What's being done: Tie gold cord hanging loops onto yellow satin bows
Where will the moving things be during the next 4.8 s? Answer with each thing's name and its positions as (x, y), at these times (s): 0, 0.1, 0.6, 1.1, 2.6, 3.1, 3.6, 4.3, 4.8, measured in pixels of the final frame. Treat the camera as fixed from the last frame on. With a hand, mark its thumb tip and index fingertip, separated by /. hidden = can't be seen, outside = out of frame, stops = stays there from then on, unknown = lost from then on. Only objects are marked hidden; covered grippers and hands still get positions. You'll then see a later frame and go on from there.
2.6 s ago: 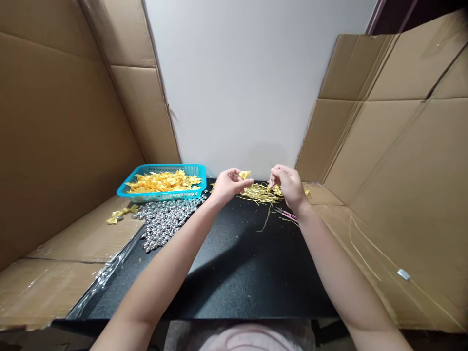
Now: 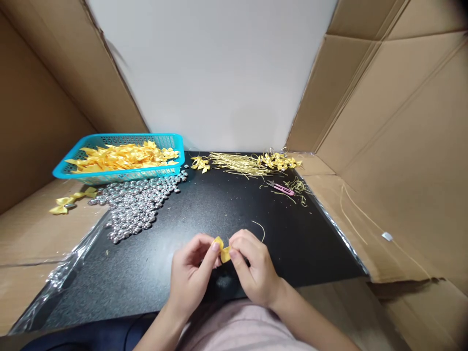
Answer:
yellow satin bow: (223, 251) (225, 253) (225, 243) (225, 242) (226, 242) (226, 241) (227, 243) (228, 245) (225, 243)
left hand: (219, 243)/(221, 254) (225, 246)/(223, 260) (226, 247)/(227, 266) (226, 247)/(227, 266) (226, 247)/(226, 266) (226, 248)/(225, 267) (222, 252)/(228, 250) (225, 253)/(235, 253) (226, 251)/(231, 263)
right hand: (232, 252)/(230, 266) (235, 250)/(234, 264) (244, 253)/(248, 269) (234, 260)/(248, 275) (236, 259)/(251, 274) (235, 259)/(250, 273) (235, 258)/(250, 272) (233, 258)/(243, 272) (232, 258)/(237, 268)

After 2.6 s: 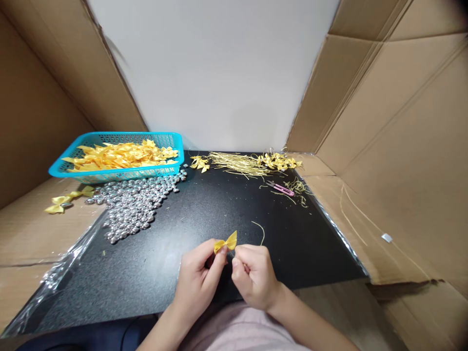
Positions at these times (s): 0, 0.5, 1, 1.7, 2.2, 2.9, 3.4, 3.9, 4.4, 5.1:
yellow satin bow: (226, 243) (226, 243) (227, 244) (228, 247) (225, 244) (233, 249) (240, 219) (231, 214) (226, 210) (211, 207)
gold cord: (262, 229) (262, 229) (262, 230) (262, 229) (262, 229) (246, 259) (246, 192) (249, 181) (254, 195) (239, 221)
left hand: (225, 248)/(225, 268) (226, 249)/(224, 268) (221, 253)/(228, 251) (225, 255)/(234, 255) (225, 252)/(230, 264) (231, 253)/(231, 270) (235, 219)/(233, 227) (231, 214)/(227, 227) (222, 216)/(218, 220) (173, 195)/(176, 193)
right hand: (235, 261)/(250, 276) (234, 260)/(249, 275) (234, 260)/(249, 274) (233, 259)/(242, 274) (232, 260)/(236, 270) (231, 239)/(228, 244) (257, 136)/(260, 142) (270, 132)/(276, 131) (280, 136)/(281, 137) (264, 202)/(259, 202)

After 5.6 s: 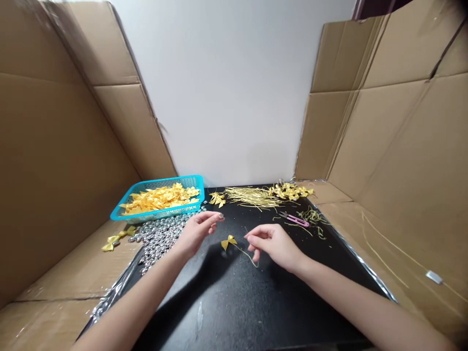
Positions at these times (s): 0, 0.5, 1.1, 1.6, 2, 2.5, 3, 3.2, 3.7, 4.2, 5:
yellow satin bow: (228, 242) (228, 242) (228, 242) (228, 242) (228, 242) (228, 242) (228, 242) (228, 242) (228, 242) (238, 237) (241, 233)
gold cord: (247, 254) (253, 259) (251, 253) (250, 253) (250, 253) (249, 252) (248, 253) (247, 252) (251, 254) (239, 201) (241, 196)
small silver bell: (221, 217) (237, 225) (253, 220) (253, 224) (252, 225) (250, 227) (248, 231) (248, 230) (252, 226) (241, 231) (244, 239)
left hand: (220, 214)/(223, 218) (235, 227)/(234, 226) (224, 206)/(222, 201) (221, 208)/(217, 203) (225, 216)/(222, 210) (216, 214)/(212, 208) (223, 210)/(220, 203) (227, 200)/(223, 194) (252, 227)/(252, 226) (238, 154)/(236, 156) (232, 157)/(237, 157)
right hand: (244, 238)/(246, 242) (238, 236)/(239, 240) (252, 225)/(251, 228) (252, 227)/(251, 230) (251, 228)/(251, 231) (250, 231)/(248, 234) (248, 235)/(247, 237) (248, 233)/(248, 236) (250, 231)/(248, 234) (249, 191)/(250, 183) (232, 152)/(236, 152)

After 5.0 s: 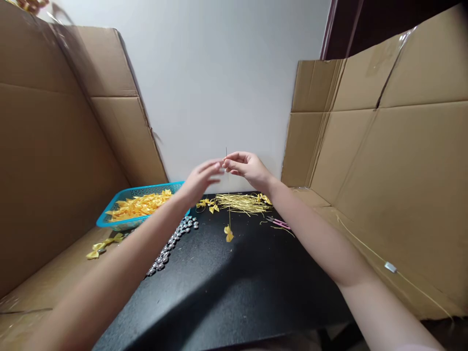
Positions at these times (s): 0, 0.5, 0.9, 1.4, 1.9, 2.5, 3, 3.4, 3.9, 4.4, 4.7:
yellow satin bow: (229, 233) (233, 239) (236, 239) (237, 238) (236, 235) (245, 257) (242, 245) (242, 250) (234, 235) (228, 229) (235, 236)
gold cord: (229, 200) (230, 215) (243, 222) (246, 216) (244, 210) (245, 221) (259, 247) (263, 241) (255, 250) (257, 240) (254, 249)
sewing needle: (226, 153) (227, 175) (234, 188) (255, 179) (251, 158) (242, 162) hidden hidden hidden hidden hidden
small silver bell: (231, 239) (232, 244) hidden hidden hidden (249, 259) (242, 253) hidden hidden hidden (240, 248)
left hand: (222, 167)/(227, 166) (224, 231)/(228, 227) (236, 240)/(228, 241) (236, 243)/(232, 242) (238, 235)/(239, 236) (248, 251)/(247, 257) (242, 250)/(240, 252) (243, 253)/(245, 253) (234, 238)/(234, 242) (229, 233)/(226, 235) (238, 241)/(235, 241)
right hand: (222, 162)/(225, 162) (223, 183)/(226, 182) (231, 197)/(233, 194) (252, 185)/(254, 185) (249, 167)/(249, 168) (240, 173)/(242, 173) (272, 206)/(272, 210) (284, 205)/(285, 210) (275, 224)/(278, 230) (277, 222)/(281, 229) (262, 240)/(270, 252)

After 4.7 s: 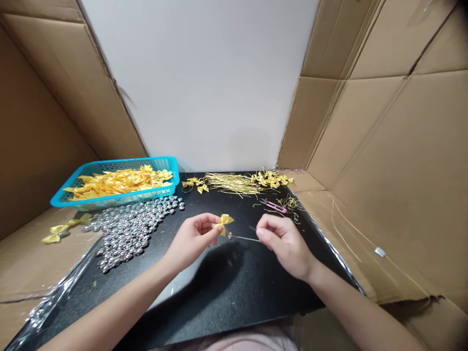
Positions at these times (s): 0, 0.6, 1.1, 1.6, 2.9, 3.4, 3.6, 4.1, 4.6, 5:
yellow satin bow: (224, 222) (236, 233) stops
left hand: (228, 227)/(224, 227) (238, 238)/(238, 242) (237, 242)/(231, 249) (235, 242)/(229, 247) (231, 243)/(229, 246) stops
right hand: (256, 229)/(265, 244) (244, 244)/(255, 259) (242, 244)/(251, 257) stops

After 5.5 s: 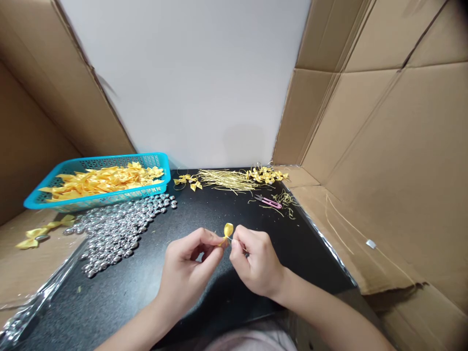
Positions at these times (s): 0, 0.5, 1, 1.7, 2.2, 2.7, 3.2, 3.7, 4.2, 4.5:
yellow satin bow: (227, 232) (226, 234) (222, 243) (218, 250) stops
sewing needle: (230, 239) hidden hidden hidden hidden (220, 254) (220, 253) hidden hidden hidden
left hand: (221, 245)/(224, 251) (220, 250)/(222, 254) (222, 253)/(226, 246) (218, 256)/(216, 254) (216, 258)/(212, 263) (213, 260)/(216, 265) (214, 263)/(217, 266) (215, 264)/(218, 269) (212, 263)/(214, 269) (212, 264)/(213, 269)
right hand: (234, 244)/(242, 256) (233, 246)/(241, 259) (230, 253)/(236, 267) (225, 260)/(231, 272) (225, 259)/(235, 271) (225, 258)/(236, 268) (225, 258)/(232, 268) stops

